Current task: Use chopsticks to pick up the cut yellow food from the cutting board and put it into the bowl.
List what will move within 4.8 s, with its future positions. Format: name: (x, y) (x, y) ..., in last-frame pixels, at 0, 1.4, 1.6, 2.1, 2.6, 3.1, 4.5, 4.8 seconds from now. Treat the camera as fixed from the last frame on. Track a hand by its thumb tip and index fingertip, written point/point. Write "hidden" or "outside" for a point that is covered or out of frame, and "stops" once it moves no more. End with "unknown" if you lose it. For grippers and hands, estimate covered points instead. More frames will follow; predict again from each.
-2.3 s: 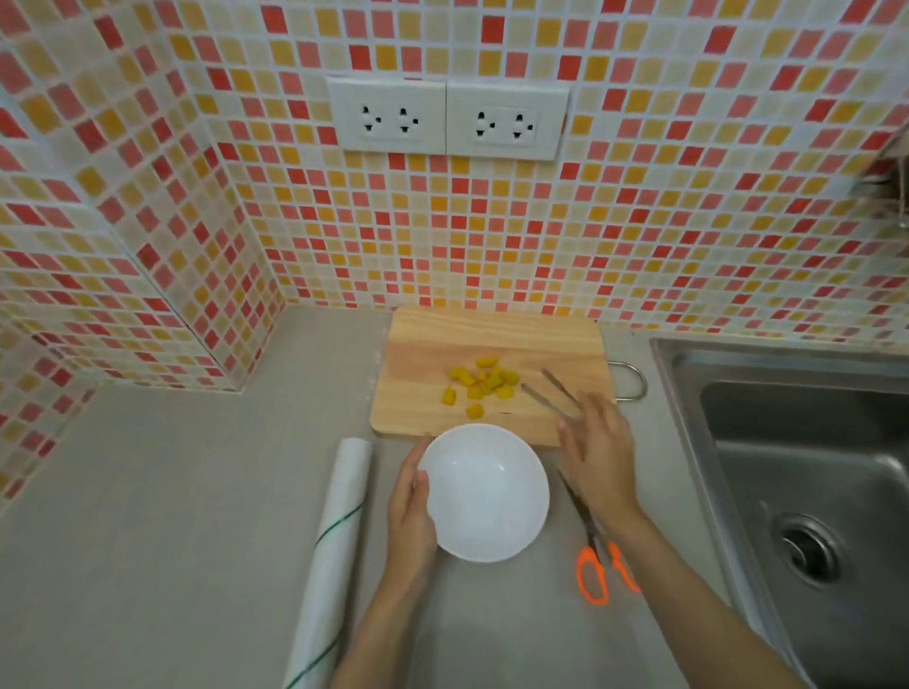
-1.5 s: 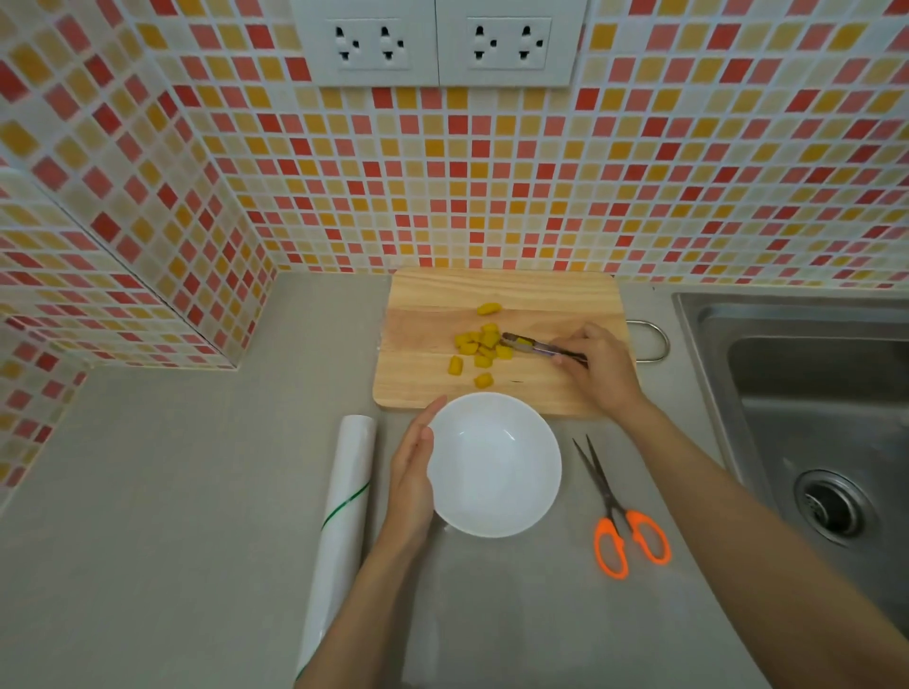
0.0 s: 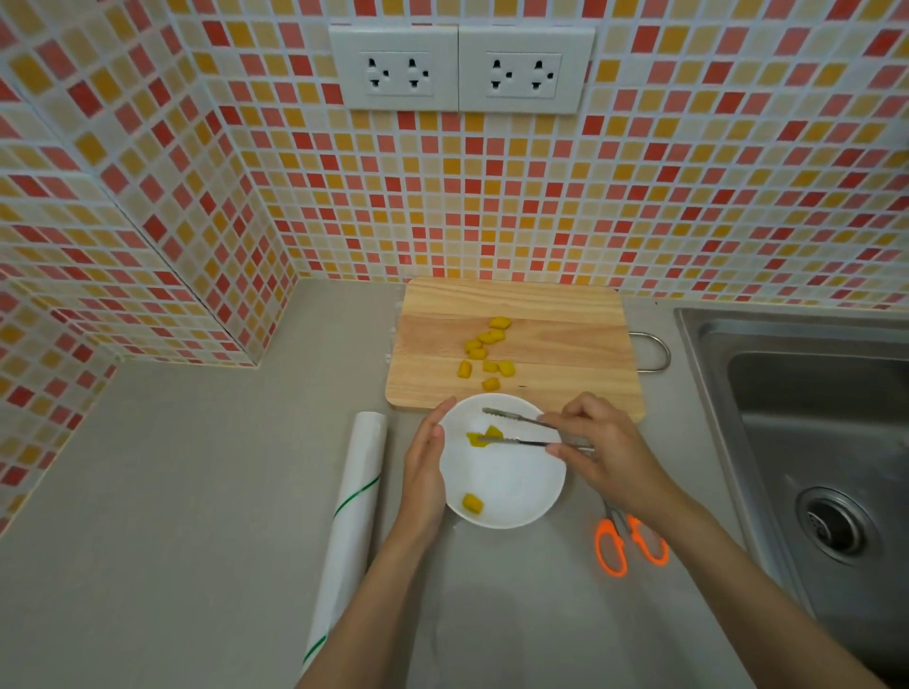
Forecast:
metal tongs: (540, 433) (539, 378) (518, 382) (506, 377) (535, 427) (527, 384) (524, 404) (549, 392)
yellow food piece: (494, 433) (506, 460) stops
yellow food piece: (464, 369) (464, 369) (464, 369) (473, 368) (498, 501) stops
yellow food piece: (491, 384) (491, 384) (491, 384) (488, 373) (489, 376) (488, 376) (491, 479) (491, 479)
yellow food piece: (473, 345) (473, 345) (473, 345) (473, 345) (473, 345) (473, 345) (479, 388) (488, 440)
yellow food piece: (477, 354) (477, 354) (477, 354) (477, 354) (477, 354) (477, 354) (500, 395) (517, 435)
right hand: (549, 445)/(535, 413) (545, 389)/(538, 361) (523, 393)/(522, 365) (514, 383)/(506, 370) (547, 440)/(533, 406) (535, 391)/(526, 377) (535, 412)/(524, 392) (556, 405)/(551, 376)

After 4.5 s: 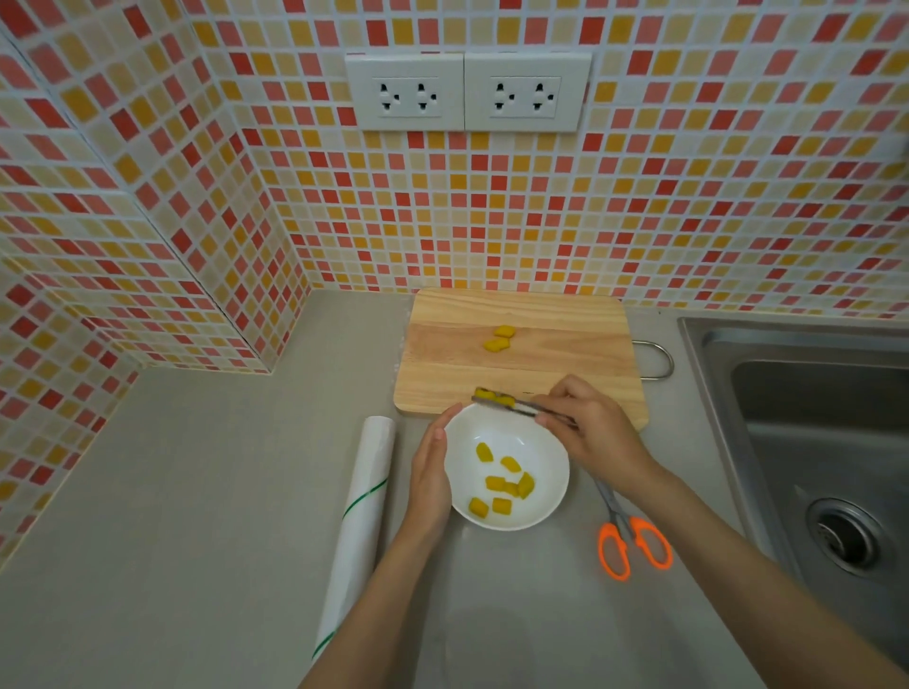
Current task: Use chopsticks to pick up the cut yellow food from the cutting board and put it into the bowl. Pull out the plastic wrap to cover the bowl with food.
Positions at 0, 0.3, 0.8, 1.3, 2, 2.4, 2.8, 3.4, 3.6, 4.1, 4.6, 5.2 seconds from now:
metal tongs: (527, 408) (553, 400) (519, 345) (531, 339) (531, 427) (564, 370) (556, 369) (594, 543) stops
roll of plastic wrap: (357, 536) (357, 536) (357, 536) (357, 536) (357, 536) (357, 536) (357, 536) (336, 597) (327, 580) (392, 525) (406, 523) (430, 505)
clear sheet of plastic wrap: hidden hidden hidden hidden hidden hidden hidden hidden hidden hidden (452, 478) (489, 486)
yellow food piece: (484, 393) (493, 444) (493, 444) (493, 444) (493, 444) (493, 444) (493, 444) hidden hidden hidden hidden hidden
yellow food piece: (504, 401) (521, 439) stops
yellow food piece: (497, 344) (497, 344) (497, 344) (512, 338) (466, 499) (466, 499) (466, 499) hidden hidden hidden hidden hidden
yellow food piece: (504, 331) (504, 331) (504, 331) (501, 330) (470, 484) (470, 484) (470, 484) hidden hidden hidden hidden hidden
left hand: (449, 426)/(466, 408) (445, 427)/(465, 408) (446, 427)/(466, 407) (444, 428)/(465, 409) (443, 428)/(465, 411) (440, 430)/(464, 412) (433, 410)/(439, 384) (338, 528)/(352, 514) (346, 496)/(339, 464) (417, 456)/(386, 412) (431, 432)/(439, 429) (457, 422)/(459, 417)
right hand: (538, 416)/(527, 396) (559, 410)/(554, 381) (525, 360)/(525, 342) (539, 355)/(542, 353) (547, 435)/(534, 398) (576, 385)/(584, 376) (561, 375)/(584, 341) (364, 542)/(368, 542) (360, 498)/(351, 493) (428, 430)/(423, 443) (459, 387)/(450, 415) (537, 367)/(516, 386)

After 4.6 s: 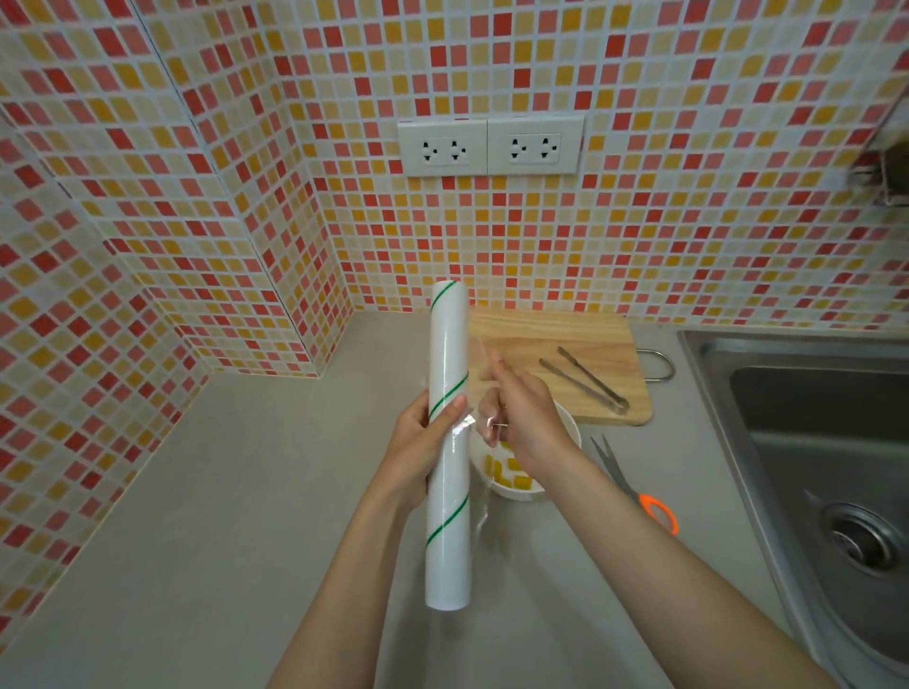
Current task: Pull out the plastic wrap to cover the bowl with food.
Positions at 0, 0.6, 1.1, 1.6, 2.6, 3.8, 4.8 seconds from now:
roll of plastic wrap: (449, 448) (467, 435) (461, 437) (451, 431) (455, 456) (453, 465) (448, 461)
clear sheet of plastic wrap: (481, 433) (511, 442) (519, 445) (525, 446) (525, 458) (526, 457) (515, 450)
left hand: (464, 396)/(470, 396) (485, 386)/(486, 388) (483, 387)/(460, 336) (461, 386)/(468, 353) (467, 417)/(470, 386) (465, 421)/(463, 394) (461, 419)/(457, 389)
right hand: (487, 359)/(479, 382) (548, 344)/(532, 360) (577, 362)/(567, 370) (597, 378)/(585, 387) (564, 424)/(561, 429) (637, 384)/(603, 387) (512, 487)/(540, 380)

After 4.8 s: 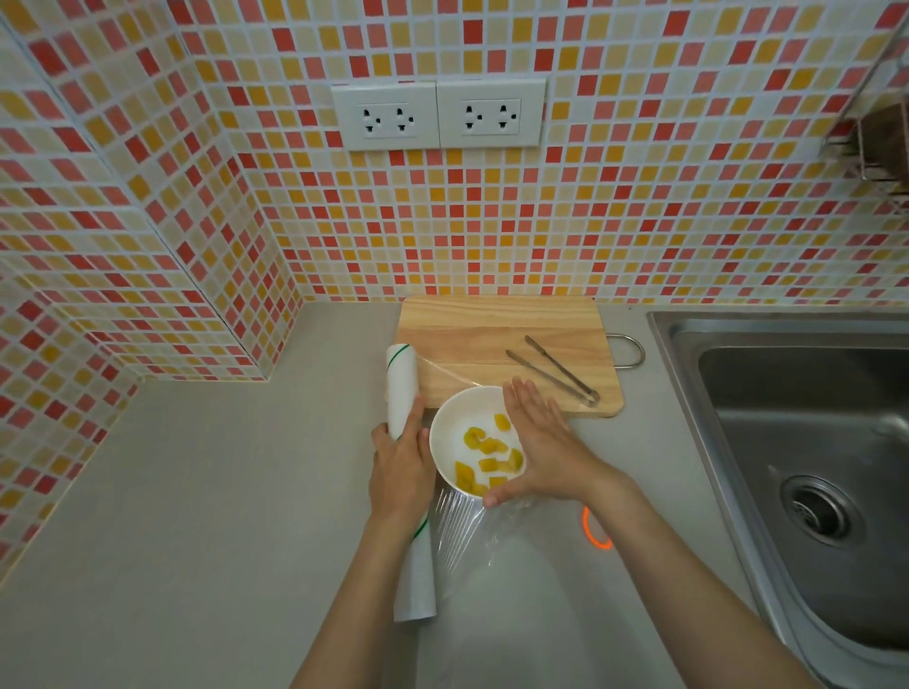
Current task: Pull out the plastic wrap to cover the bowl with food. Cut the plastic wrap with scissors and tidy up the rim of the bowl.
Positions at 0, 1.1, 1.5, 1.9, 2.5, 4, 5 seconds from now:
white bowl: (486, 443) (485, 451) (468, 450) stops
roll of plastic wrap: (408, 479) (371, 472) (369, 473) (372, 471) (373, 469) (370, 476) (362, 478)
orange-handled scissors: (591, 520) (591, 520) (601, 496) (627, 489) (451, 646) (402, 518) (389, 441)
clear sheet of plastic wrap: (481, 455) (461, 484) (446, 474) stops
left hand: (423, 425)/(418, 391) (372, 422)/(366, 385) (369, 421)/(361, 385) (371, 420)/(363, 385) (368, 420)/(361, 385) (359, 427)/(354, 391) (344, 426)/(340, 388)
right hand: (479, 499)/(506, 378) (486, 484)/(516, 373) (604, 511)/(614, 494) (637, 501)/(638, 499) (418, 680)/(442, 662) (366, 509)/(400, 542) (354, 427)/(380, 467)

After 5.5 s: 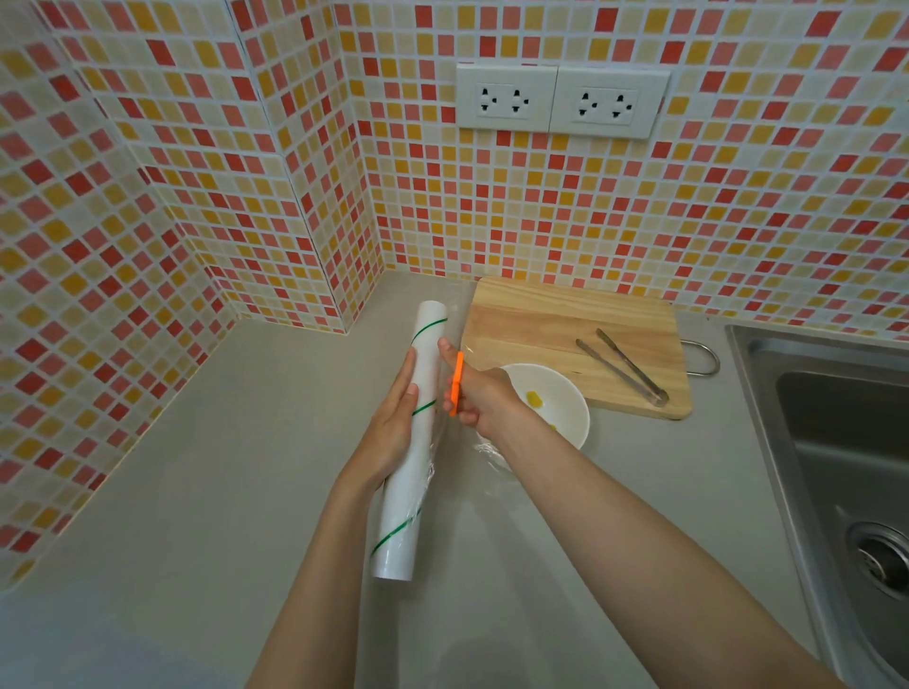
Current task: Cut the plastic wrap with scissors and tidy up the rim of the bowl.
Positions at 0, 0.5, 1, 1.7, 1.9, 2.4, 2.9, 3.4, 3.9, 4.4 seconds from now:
white bowl: (540, 408) (540, 408) (540, 408) (540, 408) (540, 408) (549, 447) (546, 456) (541, 447) stops
roll of plastic wrap: (416, 436) (402, 444) (410, 454) (420, 459) (414, 450) stops
orange-handled scissors: (460, 359) (459, 335) (599, 344) (629, 468) (638, 477) stops
clear sheet of plastic wrap: (535, 401) (535, 401) (535, 401) (535, 401) (535, 401) (567, 433) (568, 428) (564, 411) (561, 417) (562, 420)
left hand: (414, 380)/(412, 347) (399, 387)/(401, 350) (420, 424)/(396, 373) (445, 420)/(412, 378) (471, 416)/(449, 402) (504, 389)/(515, 414) (497, 386)/(497, 403) (507, 384)/(512, 402) (506, 378)/(511, 398) (488, 382)/(486, 379)
right hand: (433, 339)/(446, 376) (434, 314)/(454, 353) (589, 353)/(588, 359) (641, 484)/(646, 478) (602, 432)/(618, 405) (612, 405)/(605, 423) (566, 375)/(573, 391) (573, 387)/(572, 407) (569, 392)/(573, 411) (600, 380)/(592, 396)

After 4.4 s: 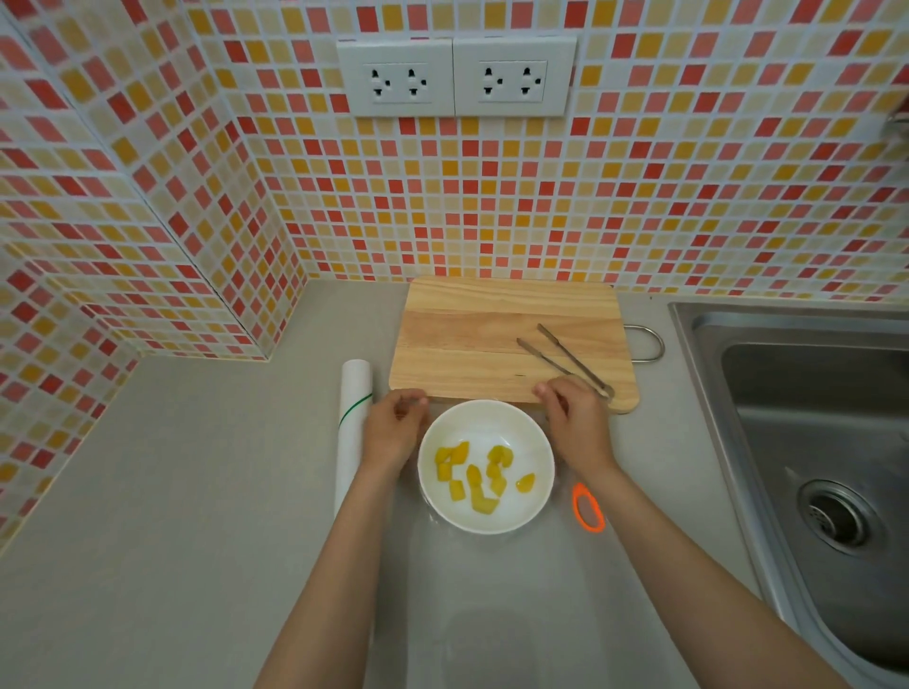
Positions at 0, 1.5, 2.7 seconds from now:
white bowl: (486, 466) (488, 459) (494, 448)
clear sheet of plastic wrap: (486, 462) (490, 471) (502, 484)
left hand: (425, 400)/(423, 395) (406, 433)/(443, 408) (432, 414)/(454, 392)
right hand: (541, 385)/(535, 403) (568, 436)/(543, 410) (559, 414)/(539, 392)

